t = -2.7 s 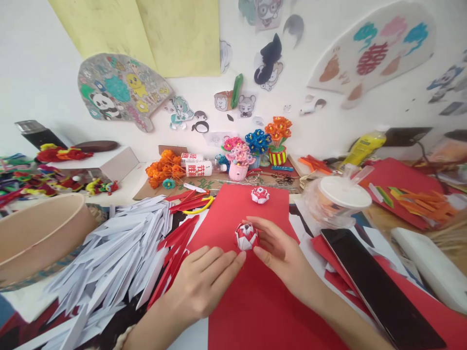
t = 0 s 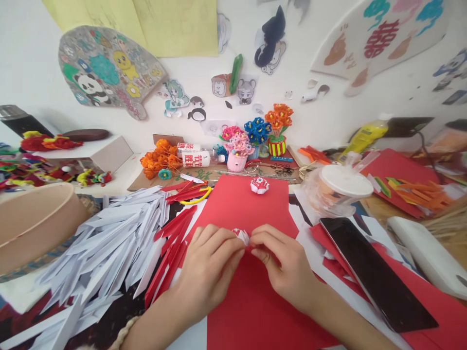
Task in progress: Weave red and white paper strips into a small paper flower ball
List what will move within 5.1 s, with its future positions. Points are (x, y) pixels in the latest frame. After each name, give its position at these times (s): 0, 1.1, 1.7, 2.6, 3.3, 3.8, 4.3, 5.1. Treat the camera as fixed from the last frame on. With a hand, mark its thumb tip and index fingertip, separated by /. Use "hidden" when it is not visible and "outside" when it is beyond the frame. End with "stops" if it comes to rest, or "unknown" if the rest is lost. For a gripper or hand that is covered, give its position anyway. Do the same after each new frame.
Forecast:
red and white woven paper ball: (241, 239) (243, 247) (239, 244) (245, 264) (241, 247) (240, 260) (241, 250) (241, 254)
left hand: (237, 250)/(246, 251) (237, 239)/(237, 248) (237, 237)/(236, 245) (239, 261)/(246, 266) (234, 246)/(234, 254) (238, 247)/(229, 260) stops
right hand: (257, 245)/(249, 253) (248, 238)/(250, 250) (235, 256)/(233, 247) (243, 270)/(233, 227) (241, 258)/(233, 231) (241, 273)/(225, 241) (243, 256)/(232, 237) (241, 259)/(230, 238)

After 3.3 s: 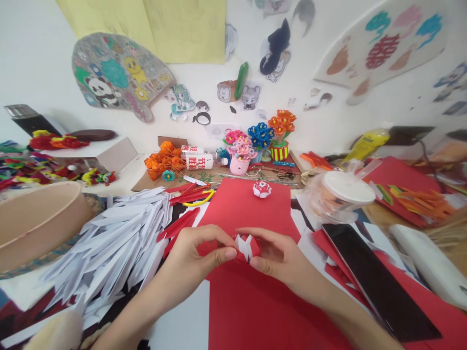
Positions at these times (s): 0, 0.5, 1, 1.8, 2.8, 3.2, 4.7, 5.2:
red and white woven paper ball: (247, 249) (245, 262) (246, 253) (246, 257) (247, 255) (248, 257) (247, 260) (246, 263)
left hand: (238, 248)/(237, 257) (242, 249)/(233, 262) (240, 249)/(234, 258) (240, 248)/(234, 260) (243, 245)/(237, 257) stops
right hand: (245, 260)/(236, 234) (245, 275)/(229, 244) (246, 258)/(235, 239) (245, 261)/(233, 241) (247, 258)/(235, 242) (245, 263)/(233, 242) (249, 277)/(237, 239) (251, 280)/(242, 232)

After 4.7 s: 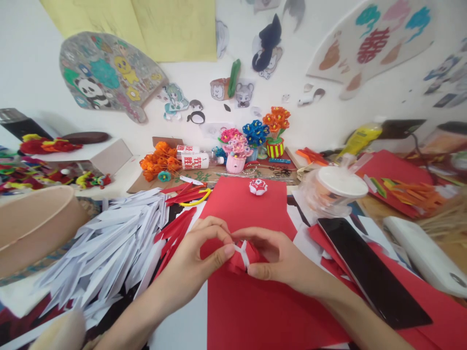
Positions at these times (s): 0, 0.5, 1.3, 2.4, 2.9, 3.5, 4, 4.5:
red and white woven paper ball: (243, 258) (242, 261) (243, 243) (243, 243) (242, 239) (244, 238) stops
left hand: (238, 244)/(232, 257) (240, 244)/(233, 258) (242, 259)/(240, 237) (246, 263)/(242, 236) (239, 255)/(239, 227) (245, 258)/(241, 226) (244, 260)/(243, 224) (245, 254)/(241, 226)
right hand: (245, 274)/(233, 237) (247, 277)/(238, 230) (243, 265)/(241, 227) (248, 259)/(241, 229) (251, 259)/(253, 210) (253, 251)/(255, 224) (254, 251)/(247, 225) (258, 254)/(248, 228)

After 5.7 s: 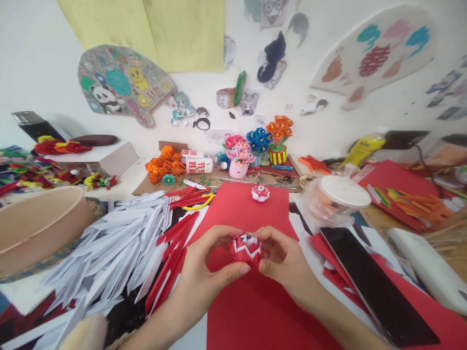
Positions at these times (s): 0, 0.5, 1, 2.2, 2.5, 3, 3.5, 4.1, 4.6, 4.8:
red and white woven paper ball: (247, 250) (246, 248) (248, 250) (250, 254) (250, 261) (241, 246) (242, 248) (243, 245) (255, 229) (248, 236)
left hand: (253, 265)/(244, 240) (253, 276)/(243, 236) (251, 259)/(244, 242) (245, 259)/(247, 238) (257, 281)/(255, 250) (245, 259)/(241, 234) (246, 261)/(243, 236) (245, 258)/(243, 231) (241, 243)/(239, 215) (247, 252)/(252, 219)
right hand: (257, 266)/(255, 247) (258, 261)/(247, 234) (254, 267)/(242, 232) (254, 257)/(242, 256) (250, 266)/(239, 265) (253, 258)/(250, 238) (254, 257)/(251, 237) (248, 261)/(241, 228) (264, 227)/(252, 229) (259, 237)/(243, 235)

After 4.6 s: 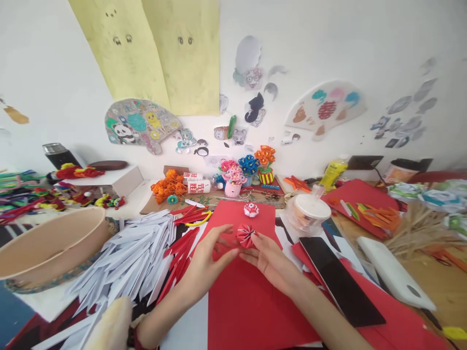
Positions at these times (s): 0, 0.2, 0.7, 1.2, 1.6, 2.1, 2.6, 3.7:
red and white woven paper ball: (246, 236) (240, 241) (229, 231) (232, 235) (229, 236) (229, 233) (230, 234) (231, 237)
left hand: (236, 248)/(234, 227) (240, 254)/(243, 228) (233, 244)/(228, 219) (233, 249)/(232, 225) (230, 247)/(227, 224) (227, 244)/(223, 221) (229, 247)/(227, 227) (228, 237)/(228, 231)
right hand: (251, 234)/(244, 237) (247, 239)/(237, 240) (232, 241)/(228, 219) (234, 247)/(230, 224) (234, 243)/(230, 232) (234, 248)/(233, 220) (234, 245)/(235, 220) (232, 250)/(229, 222)

